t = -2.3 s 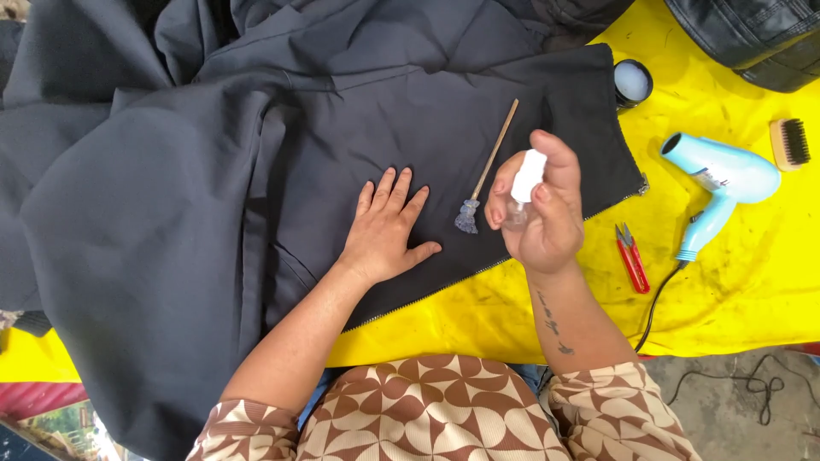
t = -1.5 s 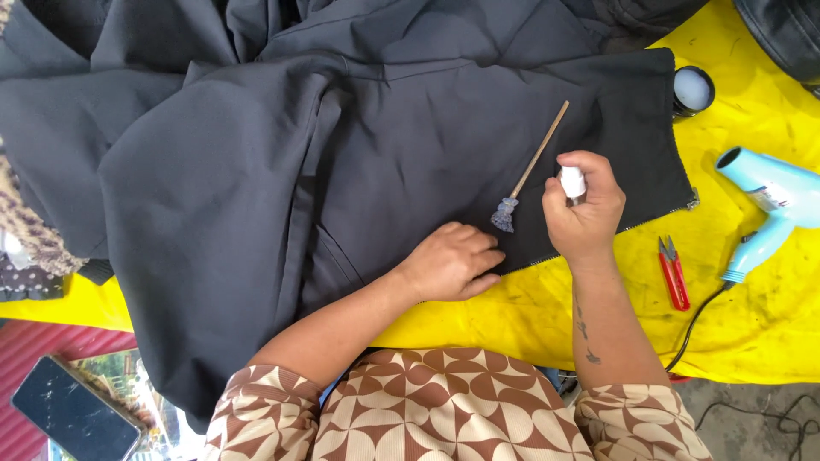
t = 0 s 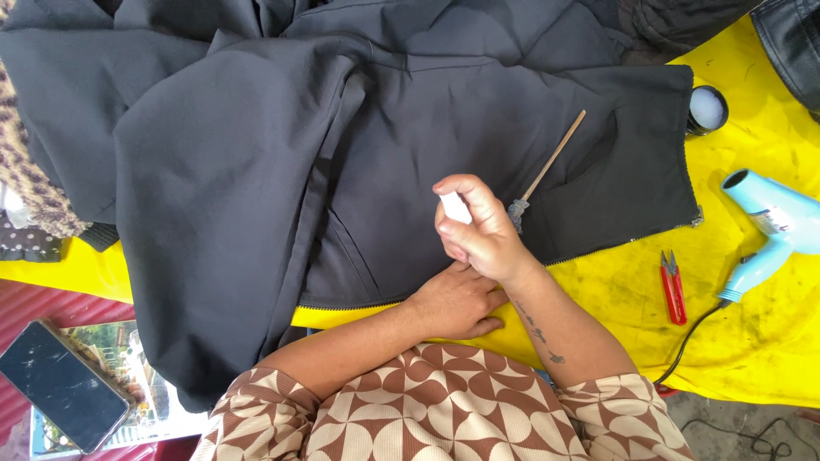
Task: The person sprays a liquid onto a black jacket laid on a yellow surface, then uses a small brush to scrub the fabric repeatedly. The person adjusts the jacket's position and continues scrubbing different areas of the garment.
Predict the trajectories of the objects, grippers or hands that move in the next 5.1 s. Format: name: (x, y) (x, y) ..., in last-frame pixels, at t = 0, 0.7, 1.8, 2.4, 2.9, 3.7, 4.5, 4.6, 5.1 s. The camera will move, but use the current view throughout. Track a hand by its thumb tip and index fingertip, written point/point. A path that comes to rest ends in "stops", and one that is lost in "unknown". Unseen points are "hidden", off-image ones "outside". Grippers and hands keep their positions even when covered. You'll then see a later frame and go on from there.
small clear spray bottle with white nozzle: (456, 211) (517, 120) (541, 202) (468, 214) (596, 185) (563, 236) (649, 168) (724, 171) (727, 152)
right hand: (443, 222)/(436, 188) (504, 110)/(511, 85) (521, 198)/(527, 180) (452, 219)/(447, 198) (584, 175)/(600, 155) (541, 234)/(538, 220) (621, 159)/(636, 152) (707, 164)/(728, 148) (714, 145)/(736, 143)

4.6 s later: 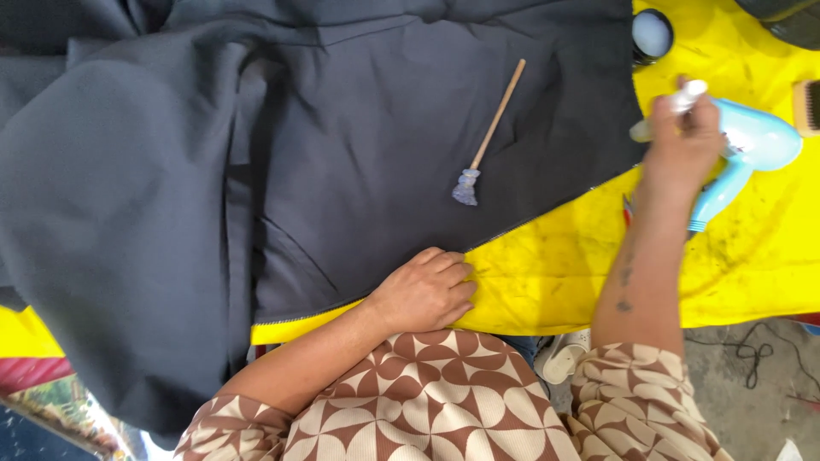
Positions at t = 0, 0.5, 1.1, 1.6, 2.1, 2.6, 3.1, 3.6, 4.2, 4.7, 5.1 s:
small clear spray bottle with white nozzle: (669, 110) (675, 85) stops
wooden stick brush with blue cloth tip: (492, 132) (492, 132) (481, 135) (477, 155) (453, 203) (440, 208) (468, 169) (421, 134) (434, 214) (441, 234) (457, 248)
left hand: (475, 301)/(468, 289) (474, 302)/(469, 289) (463, 301)/(460, 285) (364, 315)/(353, 294) (361, 309)/(349, 287) (359, 307)/(347, 292) (360, 306)/(348, 291) (355, 310)/(343, 292) (355, 309)/(344, 293) (358, 303)/(346, 293) (369, 280)/(358, 239)
right hand: (654, 101)/(673, 81) (662, 76)/(684, 71) (456, 180)/(466, 158) (414, 213)/(456, 150) (374, 244)/(381, 244) (365, 250)/(373, 250) (387, 213)/(393, 202) (369, 208)/(409, 140) (360, 259)/(370, 256) (368, 264)/(372, 261) (378, 275)/(383, 264)

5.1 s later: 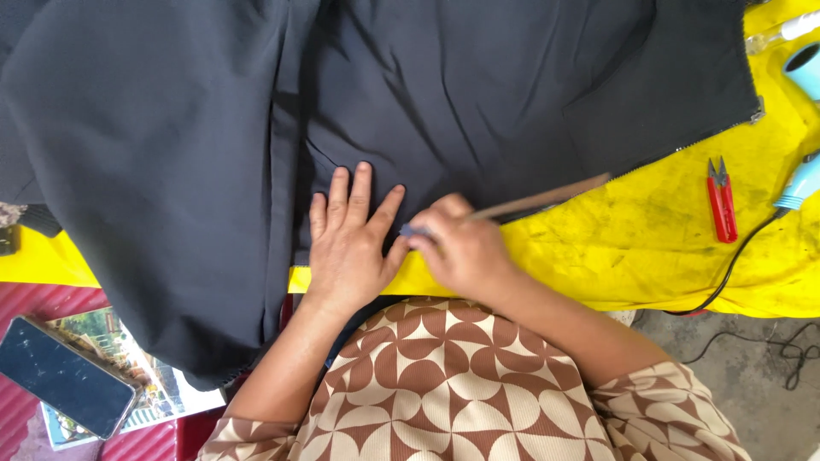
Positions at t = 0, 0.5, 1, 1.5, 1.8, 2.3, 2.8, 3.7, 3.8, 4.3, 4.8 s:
wooden stick brush with blue cloth tip: (505, 209) (503, 204) (530, 169) (582, 143) (555, 110) (545, 103) (560, 113) (523, 85) (520, 98) (518, 88) (527, 83)
left hand: (406, 237)/(397, 193) (399, 235)/(387, 188) (397, 235)/(380, 183) (399, 238)/(382, 185) (400, 243)/(382, 190) (433, 204)/(435, 174) (455, 203)/(424, 136) (455, 204)/(426, 136) (456, 204)/(426, 136) (447, 202)/(428, 155) (449, 196)/(434, 160)
right hand: (417, 232)/(422, 221) (420, 226)/(427, 220) (433, 203)/(439, 196) (482, 172)/(501, 137) (466, 169)/(493, 100) (469, 158)/(469, 127) (468, 152)/(469, 152) (450, 157)/(446, 143) (444, 166)/(443, 151) (461, 141)/(477, 84) (454, 168)/(540, 57)

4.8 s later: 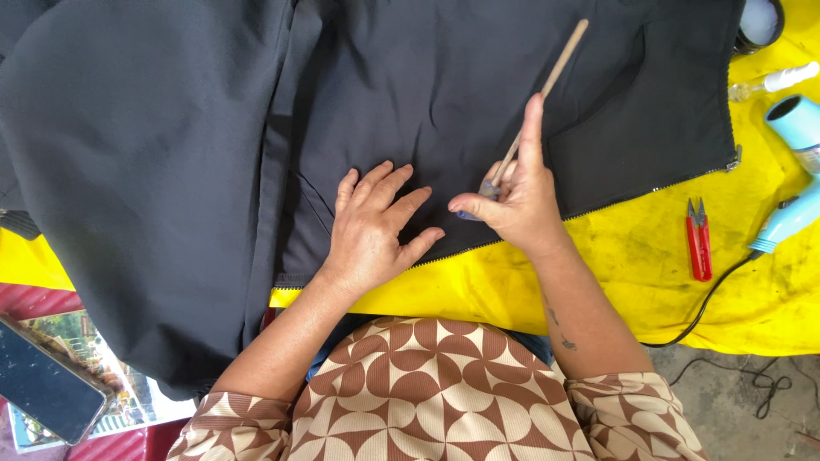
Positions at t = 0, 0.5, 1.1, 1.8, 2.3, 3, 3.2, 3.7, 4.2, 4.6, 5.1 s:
wooden stick brush with blue cloth tip: (525, 127) (506, 124) (545, 157) (487, 125) (488, 112) (528, 152) (524, 175) (529, 186) (551, 190) (544, 212) (548, 230)
left hand: (440, 232)/(427, 194) (464, 229)/(454, 227) (421, 212)/(408, 200) (433, 245)/(417, 197) (434, 245)/(418, 195) stops
right hand: (446, 204)/(540, 102) (449, 210)/(520, 133) (448, 195)/(470, 199) (431, 201)/(453, 169) (433, 193)/(455, 180) (436, 196)/(468, 196) (435, 200)/(469, 201) (437, 204)/(464, 200) (455, 198)/(484, 201) (453, 217)/(479, 217) (460, 223)/(483, 219)

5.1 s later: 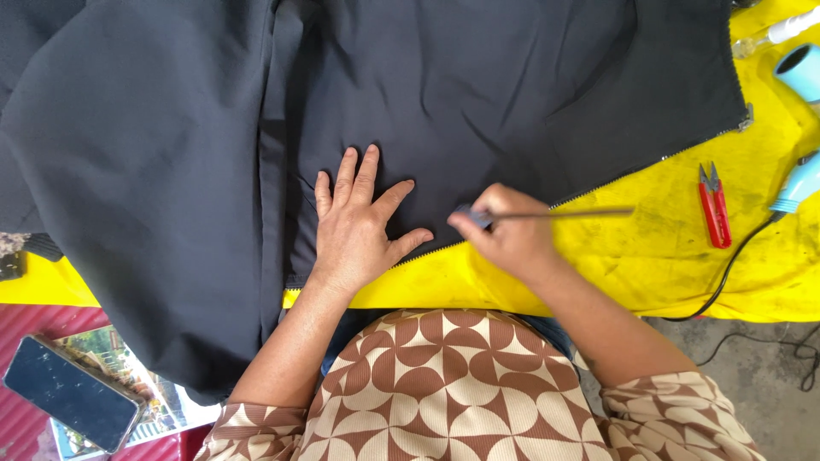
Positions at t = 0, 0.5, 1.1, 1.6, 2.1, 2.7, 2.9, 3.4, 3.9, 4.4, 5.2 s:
wooden stick brush with blue cloth tip: (545, 215) (537, 227) (588, 216) (610, 209) (601, 209) (617, 218) (570, 230) (526, 210) (545, 196) (551, 204) (631, 149)
left hand: (430, 236)/(408, 187) (432, 239)/(427, 192) (443, 239)/(428, 184) (445, 239)/(429, 184) (447, 241)/(431, 184) (447, 239)/(430, 183) (444, 237)/(433, 196) (473, 264)/(467, 239) (472, 264)/(466, 235) (471, 268)/(467, 235) (470, 271)/(469, 236)
right hand: (455, 217)/(477, 210) (452, 223)/(472, 216) (491, 212)/(512, 208) (505, 208)/(525, 210) (501, 211)/(522, 210) (518, 205)/(533, 193) (491, 224)/(499, 211) (466, 233)/(485, 221) (480, 219)/(493, 209) (482, 223)/(495, 211) (543, 183)/(557, 180)

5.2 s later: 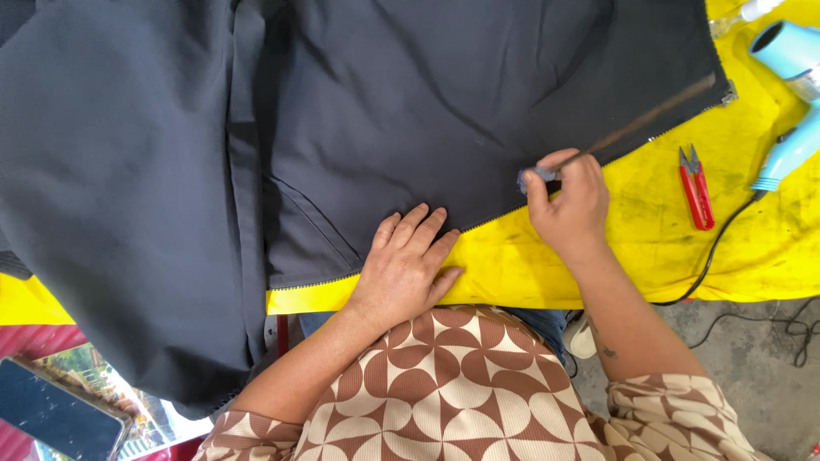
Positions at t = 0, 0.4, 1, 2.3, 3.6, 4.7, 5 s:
wooden stick brush with blue cloth tip: (612, 137) (608, 148) (620, 141) (479, 131) (568, 82) (522, 103) (552, 82)
left hand: (457, 269)/(454, 234) (455, 269)/(454, 234) (460, 271)/(453, 227) (437, 232)/(434, 203) (436, 232)/(434, 202) (459, 210)/(439, 143) (457, 207)/(438, 146)
right hand: (526, 176)/(540, 172) (523, 181)/(539, 176) (532, 178)/(548, 173) (417, 177)/(425, 163) (485, 136)/(492, 124) (460, 151)/(472, 135) (471, 140)/(487, 127)

